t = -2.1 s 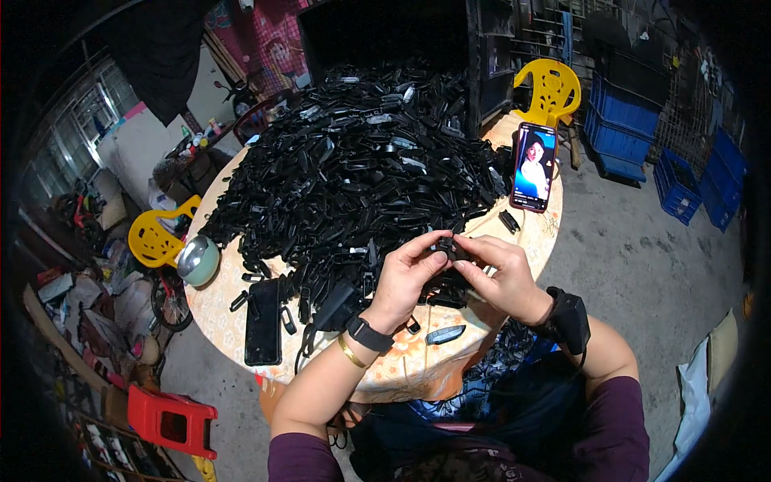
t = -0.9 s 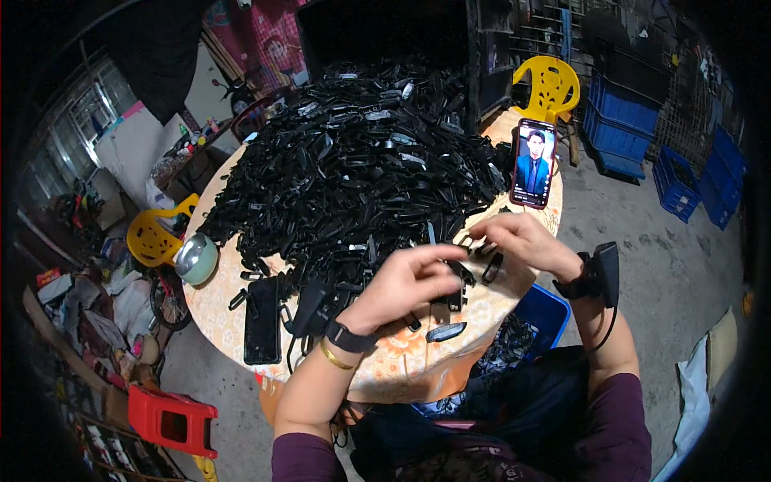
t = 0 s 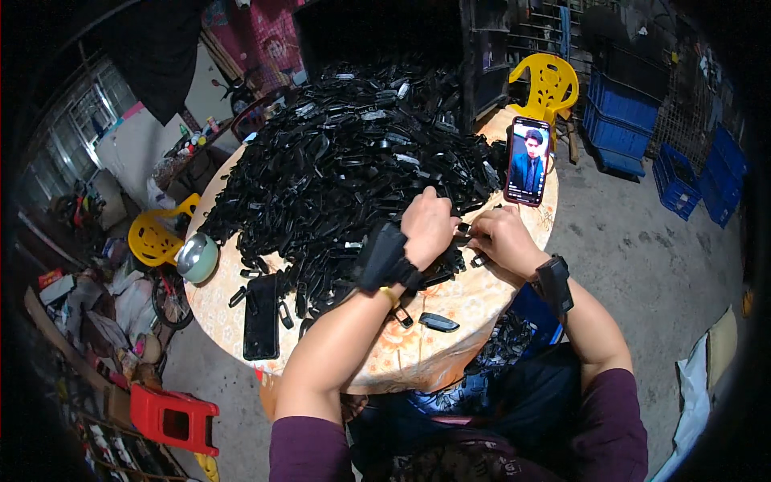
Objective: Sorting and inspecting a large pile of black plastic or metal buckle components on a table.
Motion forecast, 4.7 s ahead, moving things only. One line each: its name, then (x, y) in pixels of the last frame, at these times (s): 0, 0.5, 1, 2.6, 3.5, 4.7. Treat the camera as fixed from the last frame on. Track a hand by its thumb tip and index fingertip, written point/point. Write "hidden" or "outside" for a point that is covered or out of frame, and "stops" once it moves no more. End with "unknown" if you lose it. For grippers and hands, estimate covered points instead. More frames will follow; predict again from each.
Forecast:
black plastic buckle: hidden (448, 214) (435, 252) (443, 266) (429, 336) (429, 336)
black plastic buckle frame: (465, 229) (472, 234) (454, 252) hidden hidden hidden
left hand: (453, 221)/(445, 214) (450, 223)/(448, 209) (437, 266)/(437, 240) (431, 267)/(441, 249) (400, 220)/(396, 198) (440, 262)/(446, 238)
right hand: (473, 244)/(476, 238) (481, 240)/(477, 229) (454, 250)/(443, 242) (438, 286)/(443, 266) (451, 273)/(458, 263) (461, 251)/(456, 250)

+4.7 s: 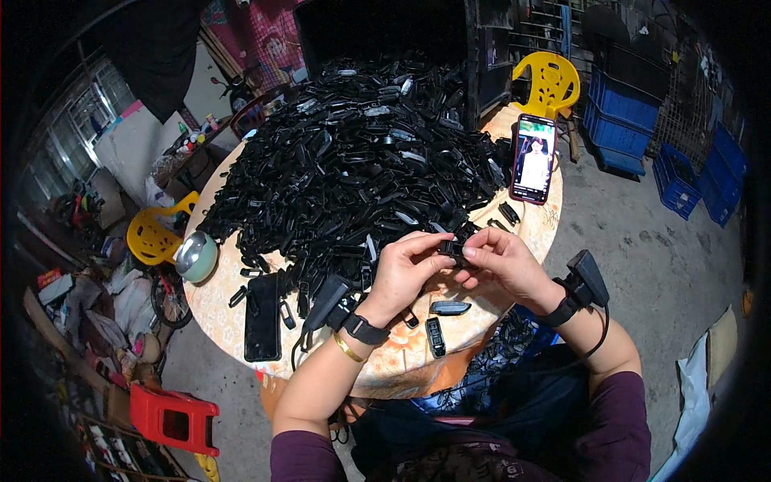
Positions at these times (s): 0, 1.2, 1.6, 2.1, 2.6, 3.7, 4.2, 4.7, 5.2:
black plastic buckle: (452, 249) (455, 317) hidden hidden hidden hidden hidden hidden hidden
black plastic buckle: hidden hidden (433, 236) (425, 242) (441, 250) (413, 244) (412, 242) (427, 246) (429, 253)
left hand: (447, 261)/(453, 236) (464, 282)/(462, 278) (440, 245)/(440, 226) (436, 242)/(436, 236) (440, 261)/(437, 242) (412, 256)/(404, 238) (411, 255)/(405, 237) (408, 246)/(410, 223) (417, 260)/(424, 239)
right hand: (468, 250)/(463, 249) (459, 230)/(454, 215) (449, 249)/(449, 238) (474, 248)/(469, 231) (463, 242)/(451, 226) (427, 252)/(421, 233) (427, 253)/(422, 233) (420, 269)/(420, 240) (423, 270)/(427, 248)

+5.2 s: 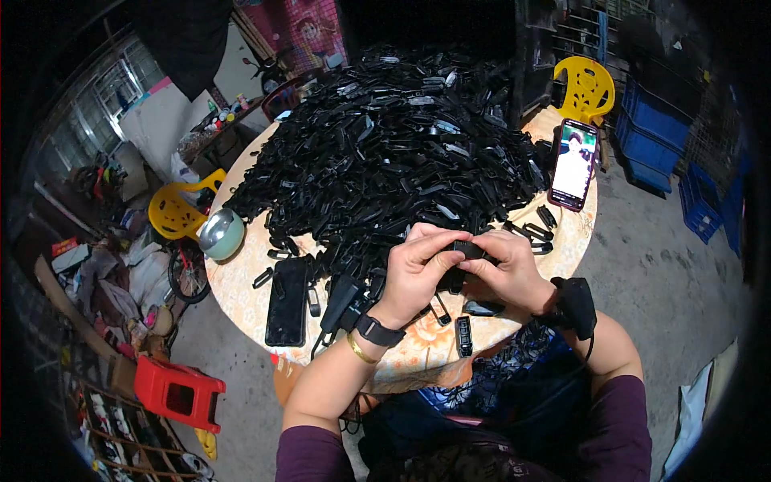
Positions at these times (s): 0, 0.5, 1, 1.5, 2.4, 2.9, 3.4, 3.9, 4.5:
black plastic buckle: (467, 249) (468, 253) (471, 255) (478, 270) (490, 297) stops
black plastic buckle piece: hidden hidden hidden hidden (442, 217) (422, 215) hidden hidden hidden
black plastic buckle: hidden hidden hidden hidden hidden hidden hidden (451, 237) (470, 241)
left hand: (457, 256)/(467, 235) (469, 263)/(472, 238) (472, 265)/(475, 245) (502, 329)/(514, 296) (439, 231)/(430, 203) (419, 223)/(411, 206) (450, 236)/(450, 204) (440, 246)/(443, 223) (464, 256)/(463, 227)
right hand: (461, 267)/(467, 245) (467, 259)/(462, 236) (469, 265)/(468, 246) (482, 196)/(494, 170) (440, 230)/(435, 211) (509, 199)/(505, 189) (478, 225)/(474, 208) (487, 261)/(492, 245) (474, 225)/(473, 213)

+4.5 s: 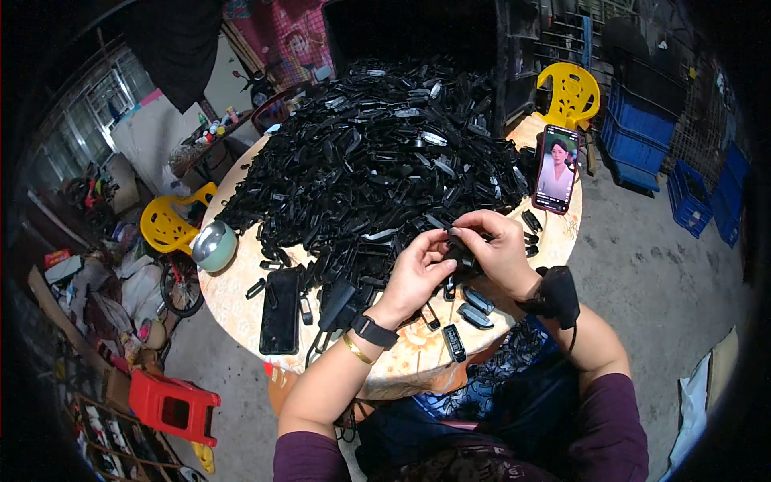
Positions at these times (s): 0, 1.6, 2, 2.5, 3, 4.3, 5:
black plastic buckle: (457, 247) (442, 256) (479, 342) hidden hidden hidden hidden
black plastic buckle: hidden hidden hidden hidden (425, 223) (417, 232) (413, 237)
left hand: (452, 261)/(450, 234) (436, 250)/(442, 230) (473, 296)/(474, 285) (457, 200)/(447, 189) (424, 230)/(418, 215) (410, 246)/(406, 221) (414, 248)/(410, 224)
right hand: (461, 231)/(459, 220) (454, 265)/(444, 253) (477, 281)/(466, 263) (457, 258)/(459, 239) (455, 248)/(451, 229) (437, 223)/(424, 214) (422, 241)/(421, 230)

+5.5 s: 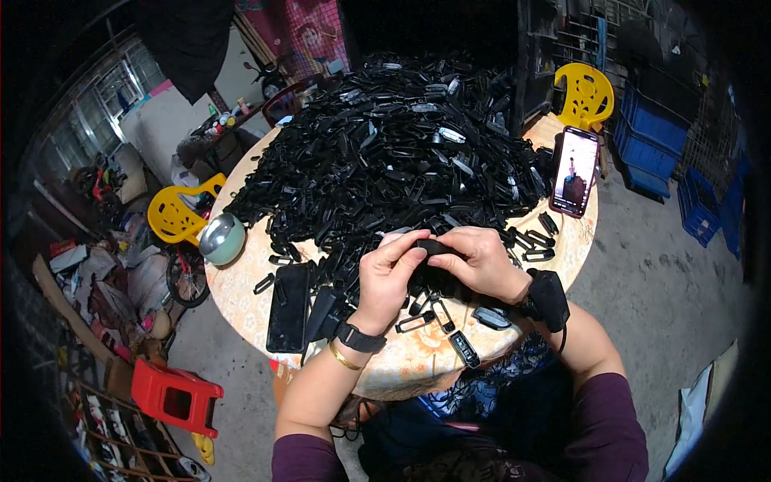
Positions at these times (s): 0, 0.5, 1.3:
black plastic buckle: (431, 247) (451, 326) (462, 332)
left hand: (422, 251)/(426, 231) (468, 330)/(483, 310) (465, 370)/(477, 345)
right hand: (433, 261)/(434, 243) (475, 235)/(474, 222) (486, 312)/(496, 289)

